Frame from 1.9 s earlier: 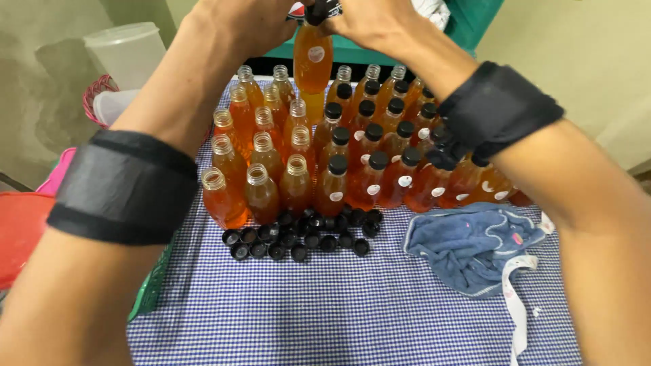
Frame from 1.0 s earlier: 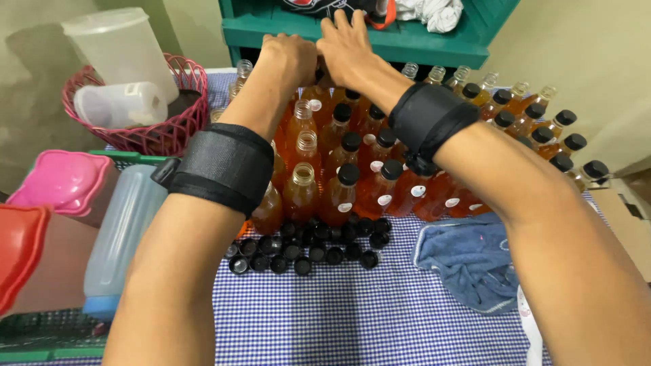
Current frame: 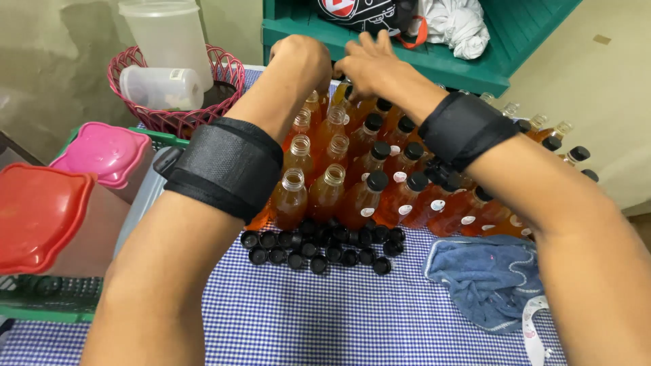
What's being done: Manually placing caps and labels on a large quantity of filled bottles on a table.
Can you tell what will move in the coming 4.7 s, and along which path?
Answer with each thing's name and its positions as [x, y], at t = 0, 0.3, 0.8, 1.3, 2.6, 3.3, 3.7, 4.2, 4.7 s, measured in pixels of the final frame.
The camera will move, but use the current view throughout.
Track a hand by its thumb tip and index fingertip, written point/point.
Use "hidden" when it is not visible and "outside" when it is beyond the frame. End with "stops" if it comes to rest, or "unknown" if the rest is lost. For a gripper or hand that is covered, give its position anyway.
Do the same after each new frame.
bottle of orange liquid: [341, 103] [336, 125] [338, 114] [390, 82] [424, 261] [428, 265] stops
blue cloth: [482, 281] [482, 281] [482, 281] [482, 281] [482, 281] [491, 286] [507, 290] [545, 289] [565, 293]
white label roll with trailing strip: [532, 310] [532, 310] [532, 310] [532, 310] [532, 310] [532, 310] [532, 310] [532, 310] [606, 319]
left hand: [320, 94]/[314, 74] [316, 100]/[308, 83] [321, 101]/[313, 87] [403, 93]/[388, 48] [432, 276]/[416, 240] [481, 297]/[513, 276] [473, 288]/[473, 274] [510, 285]/[514, 269] [517, 299]/[526, 274]
right hand: [350, 105]/[335, 74] [352, 114]/[358, 105] [361, 102]/[362, 88] [427, 55]/[430, 32] [486, 274]/[482, 242] [552, 296]/[546, 264] [559, 296]/[555, 277] [603, 292]/[604, 278] [636, 291]/[628, 266]

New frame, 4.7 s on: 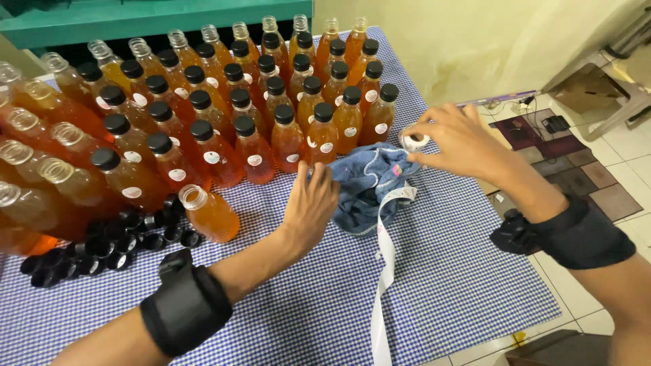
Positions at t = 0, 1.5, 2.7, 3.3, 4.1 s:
black bottle cap: hidden hidden [162, 160] [181, 191] [185, 188]
left hand: [320, 210]/[323, 182] [93, 293]/[61, 245] [177, 211]/[169, 187] [210, 227]/[207, 195] [228, 236]/[213, 191]
right hand: [412, 161]/[405, 140] [131, 249]/[113, 243] [163, 175]/[149, 148] [182, 209]/[176, 178] [186, 206]/[188, 175]

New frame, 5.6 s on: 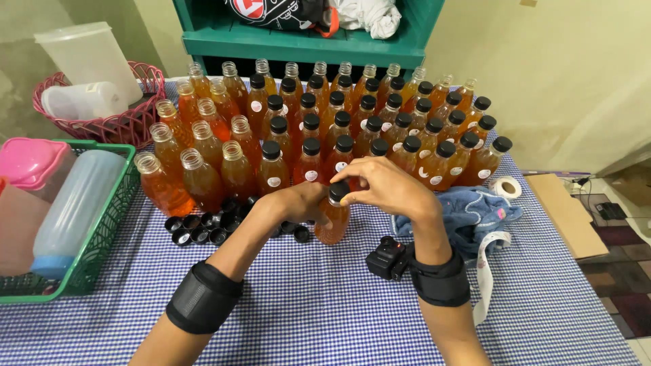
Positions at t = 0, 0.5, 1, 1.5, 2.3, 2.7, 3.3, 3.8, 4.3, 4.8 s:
left hand: [327, 226]/[331, 201] [325, 229]/[315, 210] [326, 228]/[319, 209] [325, 231]/[314, 212] [327, 230]/[314, 208] [328, 229]/[321, 209] [327, 229]/[311, 208] [326, 230]/[314, 211] [326, 228]/[314, 209] [333, 225]/[309, 217]
right hand: [341, 207]/[334, 181] [337, 203]/[341, 181] [334, 205]/[348, 181] [341, 205]/[336, 180] [343, 208]/[334, 183] [337, 206]/[343, 184] [345, 208]/[335, 183] [343, 212]/[341, 189] [344, 209]/[340, 184] [362, 194]/[356, 164]

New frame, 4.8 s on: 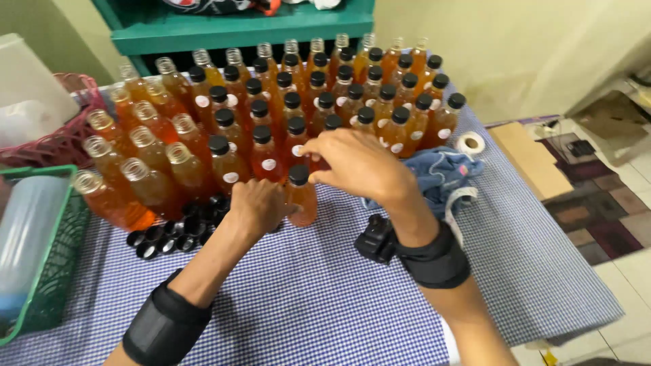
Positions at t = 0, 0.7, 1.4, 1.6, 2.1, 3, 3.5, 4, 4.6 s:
white label roll with trailing strip: [456, 198] [463, 222] [467, 210] [467, 212] [461, 212] [458, 212] [460, 205] stops
small round white sticker: hidden hidden hidden [471, 197] [476, 192] hidden hidden [437, 198] [317, 238]
left hand: [298, 212]/[273, 207] [420, 256]/[410, 234] [457, 217]/[448, 210] [458, 210]/[450, 205] [458, 204]/[454, 198] [456, 212]/[452, 205] [448, 215]/[440, 207] [429, 202]/[427, 201] [315, 244]/[307, 235]
right hand: [315, 177]/[305, 147] [462, 223]/[466, 207] [475, 207]/[478, 197] [481, 203]/[478, 191] [476, 206]/[478, 190] [474, 208]/[475, 199] [484, 202]/[491, 196] [454, 203]/[450, 191] [326, 247]/[315, 224]

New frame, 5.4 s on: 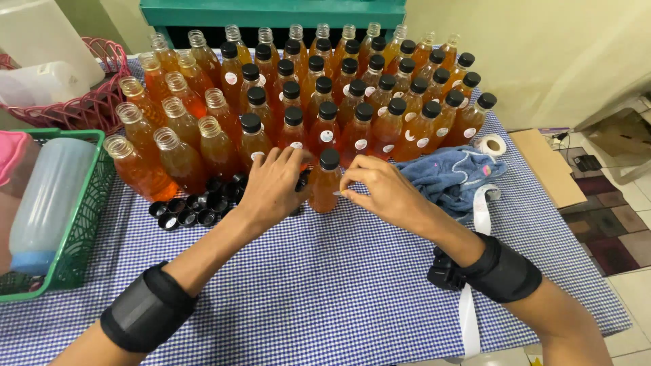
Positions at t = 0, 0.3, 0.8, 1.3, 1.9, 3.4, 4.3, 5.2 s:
small round white sticker: [338, 193] [332, 190] [339, 182] [333, 185] [341, 203] [336, 183] stops
left hand: [306, 192]/[307, 159] [313, 197]/[319, 155] [313, 189]/[309, 151] [323, 195]/[307, 159] [321, 188]/[318, 152] [330, 186]/[314, 165] [333, 186]/[314, 164] [340, 158]/[333, 131]
right hand: [342, 196]/[345, 189] [339, 194]/[339, 187] [346, 185]/[346, 180] [340, 187]/[340, 182] [349, 205]/[348, 200] [345, 187]/[346, 183] [342, 183]/[350, 155] [391, 185]/[385, 182]

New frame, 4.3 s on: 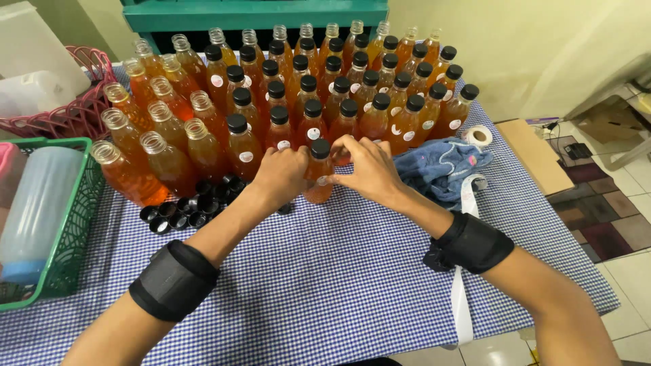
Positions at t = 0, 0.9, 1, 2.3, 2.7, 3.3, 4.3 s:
blue cloth: [442, 171] [441, 163] [440, 160] [388, 186] stops
small round white sticker: [322, 180] [319, 178] [319, 178] [320, 178] [318, 177] [308, 177] [311, 176]
left hand: [319, 184]/[299, 162] [324, 156]/[315, 129] [325, 153]/[317, 130] [325, 152]/[318, 135] [322, 150]/[317, 136] [316, 149]/[315, 139] [322, 151]/[314, 139]
right hand: [328, 180]/[334, 152] [378, 180]/[372, 178] [369, 180]/[366, 177] [341, 164]/[335, 153] [343, 171]/[338, 161] [341, 164]/[334, 151] [340, 173]/[338, 161]

